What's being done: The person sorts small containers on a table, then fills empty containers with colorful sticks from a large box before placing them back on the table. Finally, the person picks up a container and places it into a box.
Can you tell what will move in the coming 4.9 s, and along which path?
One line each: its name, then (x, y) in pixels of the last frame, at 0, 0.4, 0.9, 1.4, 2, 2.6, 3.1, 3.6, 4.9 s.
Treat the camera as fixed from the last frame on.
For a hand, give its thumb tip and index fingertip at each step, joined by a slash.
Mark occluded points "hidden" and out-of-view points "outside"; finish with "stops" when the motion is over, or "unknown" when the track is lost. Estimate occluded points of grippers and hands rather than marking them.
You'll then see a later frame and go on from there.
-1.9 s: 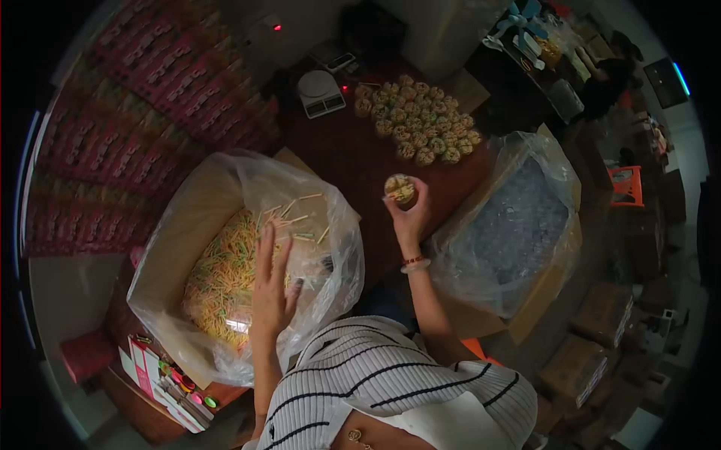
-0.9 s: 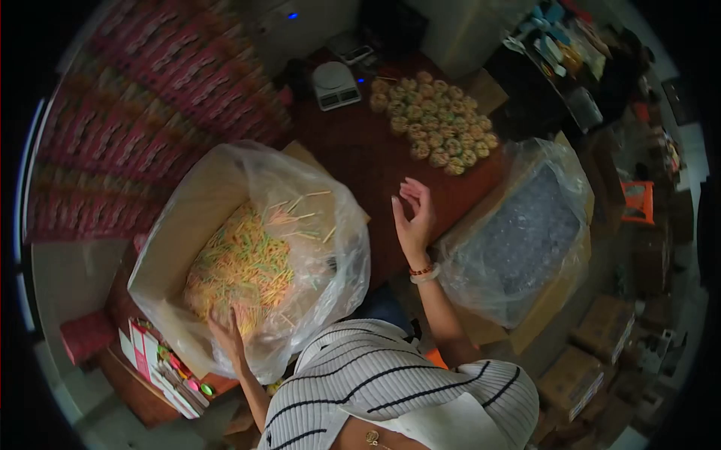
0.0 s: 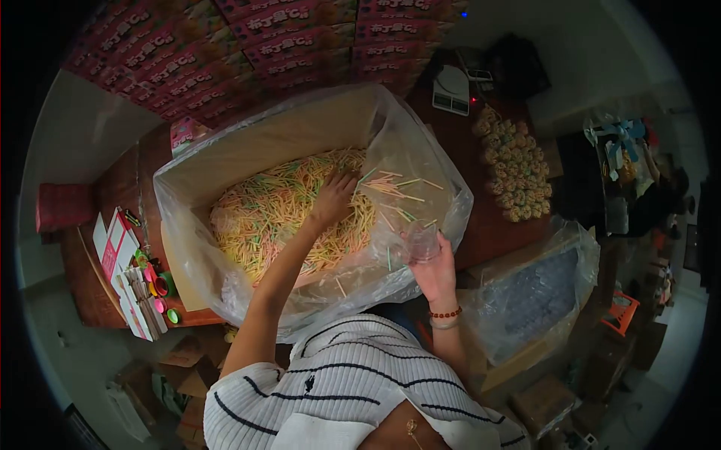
small clear plastic cup: (421, 244) (375, 247) (332, 232) (343, 228) (389, 225) (348, 223) (343, 234) (360, 214) (347, 237)
bunch of colorful sticks: hidden (311, 193) (274, 212) (335, 226) (387, 221) (314, 219) (325, 233) (354, 213) (324, 229)
left hand: (346, 201)/(359, 174) (317, 194)/(319, 188) (288, 205)/(283, 183) (310, 224)/(324, 196) (340, 217)/(350, 197) (295, 206)/(306, 197) (336, 233)/(329, 218) (312, 233)/(299, 198) (338, 233)/(331, 219)
right hand: (437, 235)/(419, 226) (393, 255)/(370, 228) (325, 253)/(329, 213) (322, 245)/(334, 207) (369, 240)/(391, 206) (337, 242)/(342, 206) (325, 251)/(338, 216) (350, 232)/(359, 196) (332, 249)/(347, 217)

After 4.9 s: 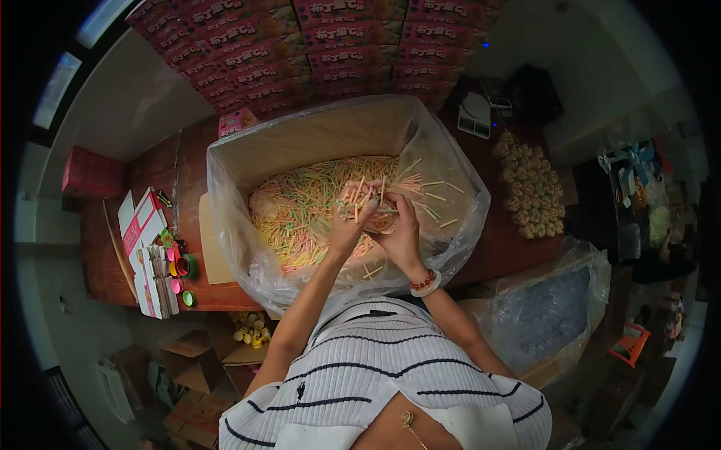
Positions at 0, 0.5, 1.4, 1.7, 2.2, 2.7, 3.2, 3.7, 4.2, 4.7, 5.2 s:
small clear plastic cup: (381, 217) (380, 212) (389, 218) (393, 224) (403, 224) (533, 245) (544, 245) (499, 218) (412, 229) (398, 228) (397, 235)
left hand: (377, 203)/(372, 192) (353, 191)/(347, 173) (384, 226)/(383, 205) (396, 231)/(398, 216) (404, 234)/(405, 195) (395, 206)/(397, 185) (358, 218)/(358, 195) (352, 220)/(342, 214) (337, 221)/(336, 213) (347, 219)/(351, 207) (360, 228)/(360, 215)
right hand: (367, 225)/(384, 194) (368, 222)/(385, 194) (380, 222)/(394, 198) (388, 228)/(396, 204) (389, 230)/(409, 204) (524, 244)/(542, 239) (535, 244)/(553, 243) (501, 231)/(502, 201) (403, 246)/(423, 208) (387, 238)/(407, 208) (387, 244)/(407, 214)

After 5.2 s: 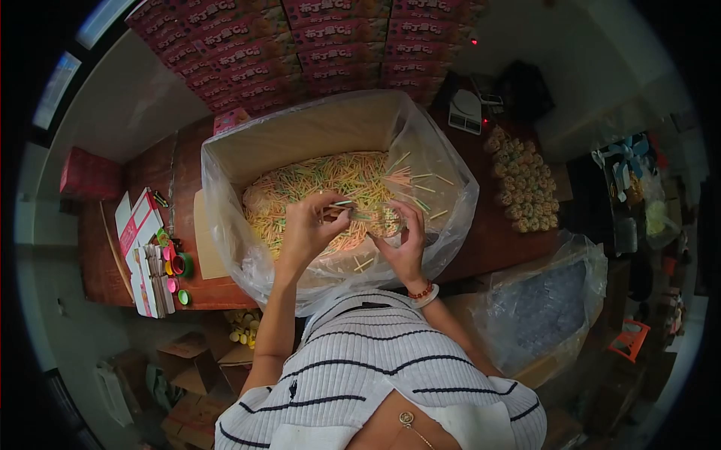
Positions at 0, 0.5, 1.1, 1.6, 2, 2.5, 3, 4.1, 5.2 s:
small clear plastic cup: (384, 223) (385, 223) (384, 225) (392, 226) (512, 232) (543, 243) (550, 232) hidden hidden
small clear plastic cup: hidden hidden hidden hidden hidden hidden (317, 223) (376, 204) (349, 215)
left hand: (346, 214)/(346, 202) (373, 215)/(375, 201) (369, 217)/(375, 205) (395, 234)/(405, 197) (378, 186)/(377, 162) (317, 219)/(313, 210) (324, 229)/(313, 205) (319, 196)/(321, 171) (346, 200)/(339, 181)
right hand: (374, 232)/(393, 201) (373, 235)/(392, 203) (369, 236)/(390, 204) (370, 238)/(393, 206) (504, 232)/(523, 227) (539, 241)/(551, 244) (542, 237)/(548, 240) (364, 216)/(380, 190) (327, 226)/(342, 188)

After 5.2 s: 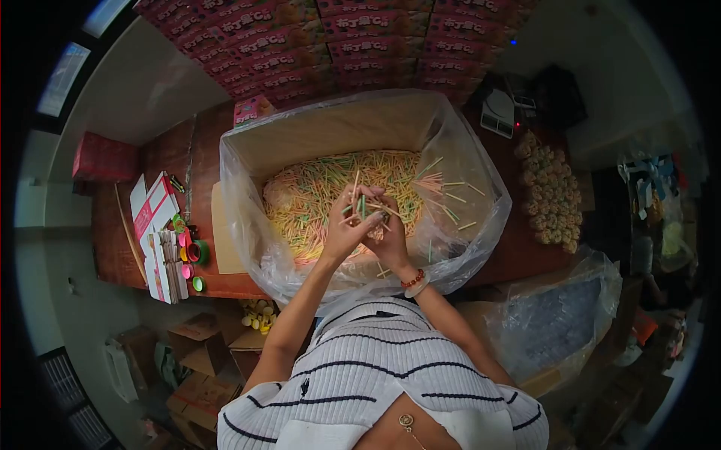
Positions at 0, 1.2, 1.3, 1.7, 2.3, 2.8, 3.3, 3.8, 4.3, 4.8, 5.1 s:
small clear plastic cup: (377, 225) (388, 206) (383, 209) (378, 218) (381, 216) (391, 216) (393, 218) (394, 220) (394, 223) (400, 224) (402, 225)
bunch of colorful sticks: (367, 205) (337, 190) (331, 184) (350, 199) (372, 213) hidden hidden hidden hidden hidden hidden
left hand: (377, 213)/(370, 191) (350, 193)/(355, 186) (348, 191)/(349, 179) (373, 205)/(362, 187) (345, 197)/(361, 186) (379, 214)/(390, 182) (377, 230)/(381, 208) (376, 227)/(383, 210) (395, 237)/(394, 208) (367, 217)/(367, 200) (382, 223)/(385, 208)
right hand: (354, 234)/(372, 196) (373, 220)/(388, 191) (368, 222)/(386, 193) (357, 226)/(376, 195) (364, 224)/(384, 193) (373, 220)/(390, 190) (375, 225)/(398, 198) (375, 229)/(395, 202) (376, 228)/(397, 203) (382, 229)/(405, 205) (384, 231)/(409, 208)

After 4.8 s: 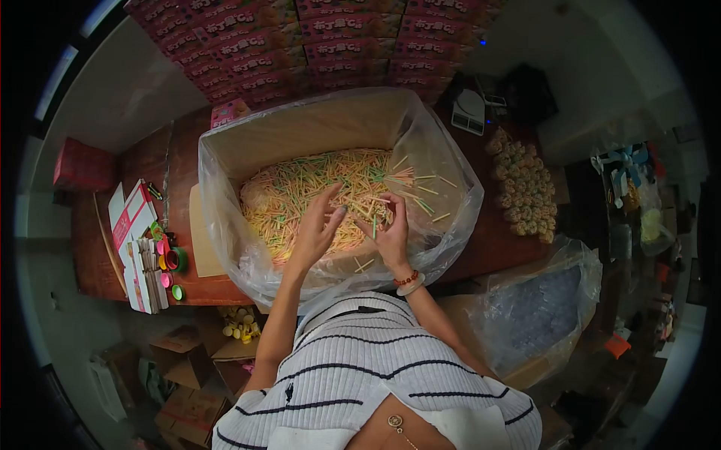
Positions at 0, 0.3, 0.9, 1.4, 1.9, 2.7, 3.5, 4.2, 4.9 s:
small clear plastic cup: (375, 215) (377, 216) (374, 219) (377, 217) (391, 224) (526, 251) hidden hidden hidden
small clear plastic cup: hidden hidden hidden hidden hidden (303, 199) (257, 203) (350, 221) (349, 220)
left hand: (342, 208)/(342, 191) (357, 213)/(360, 199) (366, 231)/(368, 217) (355, 227)/(359, 212) (388, 217)/(396, 204) (310, 213)/(312, 205) (275, 202)/(250, 193) (279, 261)/(264, 244) (272, 267)/(263, 234)
right hand: (358, 220)/(380, 196) (359, 222)/(383, 198) (358, 225)/(380, 200) (359, 225)/(382, 200) (372, 229)/(397, 205) (525, 248)/(531, 253) (497, 228)/(511, 220) (339, 230)/(350, 213) (338, 229)/(351, 207)

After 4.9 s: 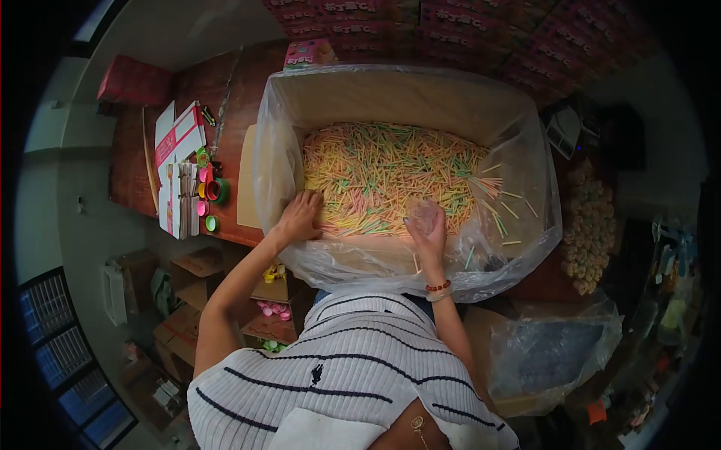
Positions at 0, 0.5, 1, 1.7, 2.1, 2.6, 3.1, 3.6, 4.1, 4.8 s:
small clear plastic cup: (421, 215) (420, 214) (423, 215) (400, 213) (405, 217) (440, 195) (456, 199) (439, 208) (434, 221) (444, 218)
bunch of colorful sticks: hidden hidden (322, 199) (375, 194) (388, 213) (391, 193) (394, 176) (396, 163) (439, 198) (451, 217)
left hand: (321, 233)/(320, 196) (319, 229)/(324, 205) (332, 213)/(333, 201) (404, 202)/(400, 193) (414, 229)/(411, 198) (380, 193)/(375, 153) (402, 184)/(413, 162) (399, 178)/(406, 169) (452, 214)/(450, 194) (430, 238)/(438, 222)
right hand: (406, 221)/(427, 199) (404, 221)/(424, 200) (407, 220)/(425, 199) (377, 219)/(403, 189) (382, 226)/(410, 193) (418, 198)/(438, 169) (450, 215)/(469, 179) (412, 214)/(439, 191) (408, 223)/(440, 195) (424, 210)/(449, 200)

